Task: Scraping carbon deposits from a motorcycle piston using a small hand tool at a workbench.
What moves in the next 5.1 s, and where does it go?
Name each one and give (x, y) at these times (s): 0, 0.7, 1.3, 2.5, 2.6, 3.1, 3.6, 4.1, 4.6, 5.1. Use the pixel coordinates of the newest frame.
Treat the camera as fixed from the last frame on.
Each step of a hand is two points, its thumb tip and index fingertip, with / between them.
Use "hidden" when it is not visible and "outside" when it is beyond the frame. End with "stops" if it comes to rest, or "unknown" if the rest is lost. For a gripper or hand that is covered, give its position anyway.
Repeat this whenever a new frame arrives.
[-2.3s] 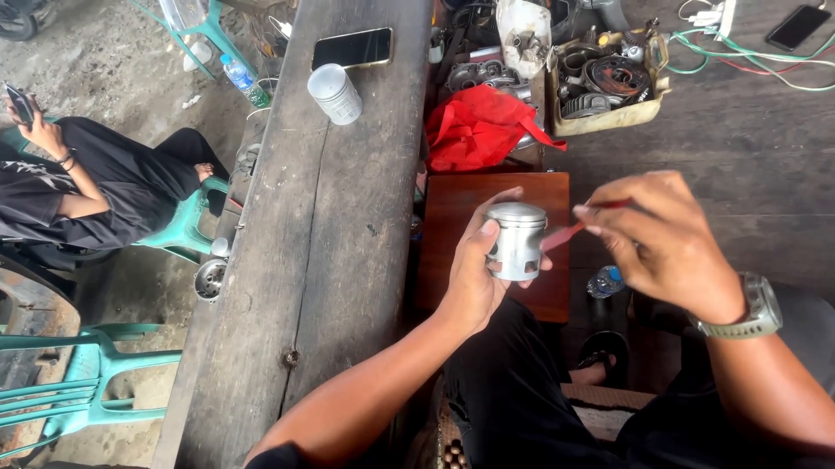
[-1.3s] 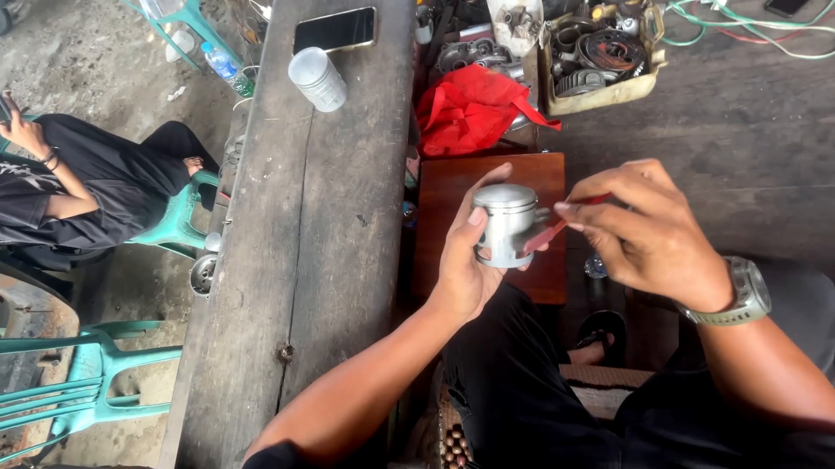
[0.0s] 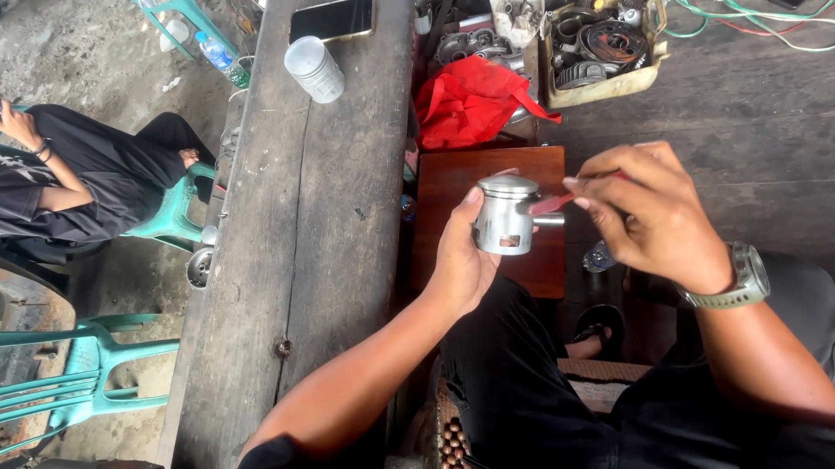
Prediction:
thin red scraping tool: (574, 194) (575, 194) (571, 207) (567, 210) (569, 206) stops
left hand: (480, 189)/(516, 174) (484, 194)/(514, 176) (502, 202)/(517, 177) (504, 199)/(520, 175) (504, 198)/(519, 173) (470, 179)/(508, 166) (475, 181)/(512, 168) stops
right hand: (584, 195)/(577, 201) (583, 202)/(572, 203) (586, 209)/(569, 208) (587, 209)/(569, 210) (583, 209)/(572, 212) (573, 207)/(569, 205) (570, 207)/(561, 206) (576, 207)/(564, 198) (580, 207)/(558, 200) (568, 210)/(562, 198)

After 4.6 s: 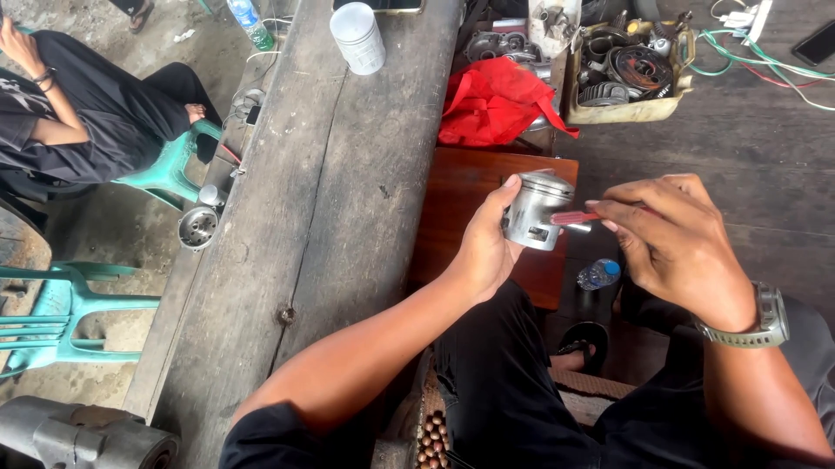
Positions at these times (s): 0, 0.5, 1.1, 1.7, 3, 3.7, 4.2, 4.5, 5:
thin red scraping tool: (598, 215) (598, 213) (592, 219) (604, 206) (613, 199) (614, 207) (615, 210) (614, 212) (621, 202)
left hand: (514, 178)/(553, 176) (515, 178)/(554, 175) (513, 180)/(551, 176) (517, 181)/(555, 176) (532, 190)/(552, 172) (530, 189)/(548, 179) (534, 192)/(551, 171) stops
right hand: (614, 220)/(593, 209) (601, 221)/(597, 209) (606, 221)/(592, 215) (616, 210)/(603, 202) (625, 200)/(606, 191) (619, 212)/(616, 204) (620, 217)/(621, 216) (618, 222)/(622, 222) (630, 205)/(633, 211)

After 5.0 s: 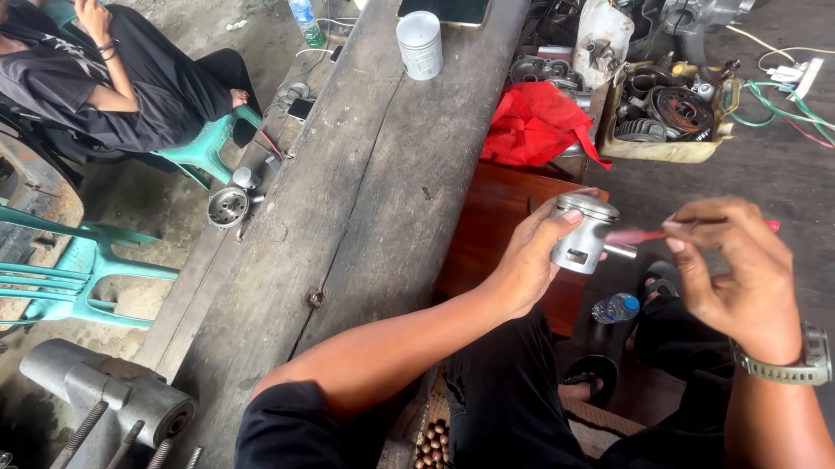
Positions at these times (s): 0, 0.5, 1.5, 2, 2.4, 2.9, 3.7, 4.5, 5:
thin red scraping tool: (668, 233) (656, 244) (662, 237) (659, 243) (647, 249) (668, 231) (657, 239) (658, 238) (663, 233)
right hand: (678, 237)/(679, 243) (661, 255)/(659, 252) (667, 242)/(665, 244) (664, 251)/(660, 247) (658, 259)/(649, 252) (671, 237)/(670, 239) (665, 246)/(659, 245) (663, 247)/(659, 243) (666, 238)/(661, 239)

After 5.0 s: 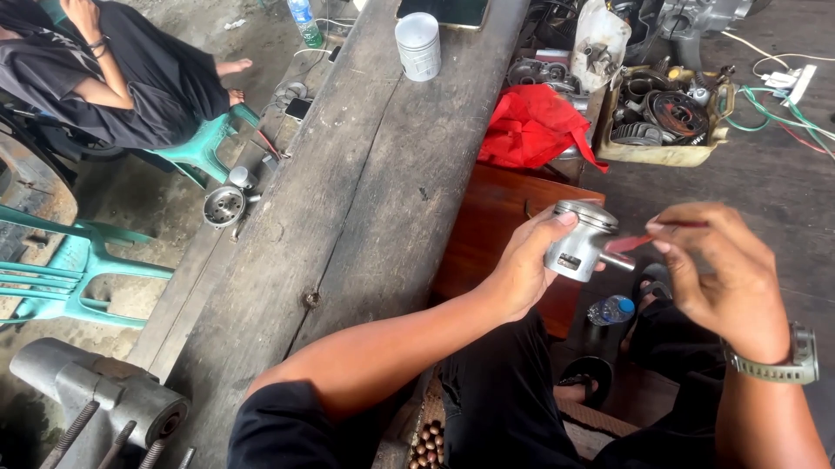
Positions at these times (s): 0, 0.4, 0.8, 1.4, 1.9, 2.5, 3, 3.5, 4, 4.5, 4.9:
thin red scraping tool: (659, 236) (664, 231) (648, 244) (659, 234) (638, 251) (651, 241) (658, 239) (651, 244) (663, 232) (647, 247) (642, 250)
right hand: (662, 241)/(657, 241) (665, 241)/(660, 240) (655, 253)/(646, 245) (667, 238)/(659, 237) (651, 258)/(637, 251) (660, 248)/(651, 245) (663, 243)/(654, 240) (662, 251)/(647, 245) (666, 236)/(659, 236) (655, 254)/(643, 246) (653, 258)/(636, 248)

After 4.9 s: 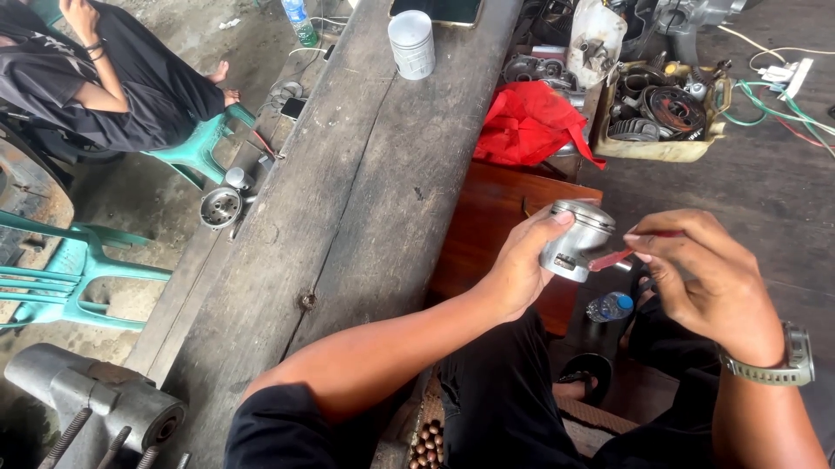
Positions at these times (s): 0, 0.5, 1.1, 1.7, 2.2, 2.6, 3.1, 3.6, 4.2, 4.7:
thin red scraping tool: (637, 249) (659, 232) (648, 241) (647, 240) (655, 234) (646, 237) (650, 233) (666, 232) (661, 233) (646, 244)
left hand: (569, 218)/(598, 209) (572, 218)/(600, 207) (568, 217)/(598, 207) (572, 218)/(602, 204) (578, 219)/(603, 203) (577, 218)/(600, 198) (549, 207)/(594, 193) (557, 209)/(593, 216) (552, 207)/(596, 219) (546, 200)/(603, 217)
right hand: (648, 256)/(630, 247) (664, 236)/(659, 237) (657, 243)/(643, 240) (657, 245)/(644, 241) (662, 240)/(650, 235) (655, 239)/(641, 236) (660, 240)/(639, 231) (672, 234)/(657, 230) (661, 240)/(666, 238) (653, 250)/(647, 249)

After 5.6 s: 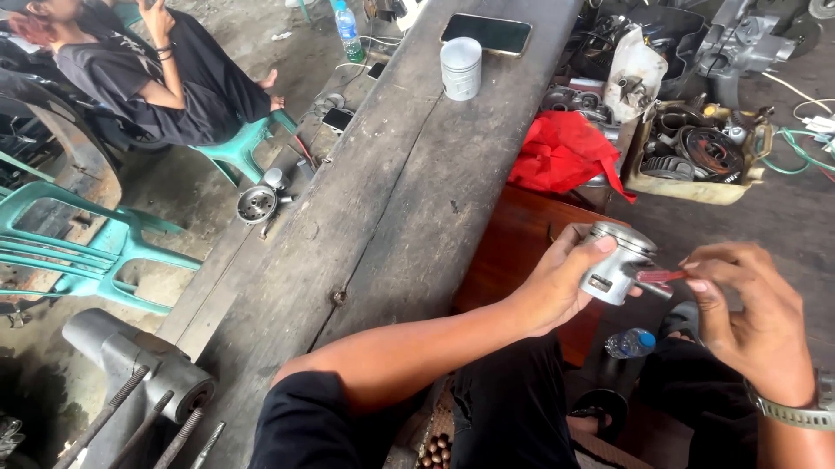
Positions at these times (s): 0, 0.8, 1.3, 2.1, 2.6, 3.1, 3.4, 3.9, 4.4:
thin red scraping tool: (681, 274) (681, 282) (697, 269) (692, 270) (680, 281) (698, 277) (697, 277) (684, 283) (690, 279)
left hand: (611, 241)/(605, 240) (621, 253)/(636, 236) (602, 243)/(633, 227) (602, 249)/(631, 237) (613, 250)/(644, 239) (621, 253)/(647, 240) (622, 255)/(644, 236) (599, 236)/(646, 237) (598, 234)/(643, 235)
right hand: (696, 280)/(696, 276) (691, 292)/(693, 282) (709, 278)/(709, 273) (704, 277)/(703, 275) (690, 282)/(693, 279) (710, 278)/(714, 275) (707, 277)/(713, 274) (697, 282)/(699, 283) (702, 279)/(704, 279)

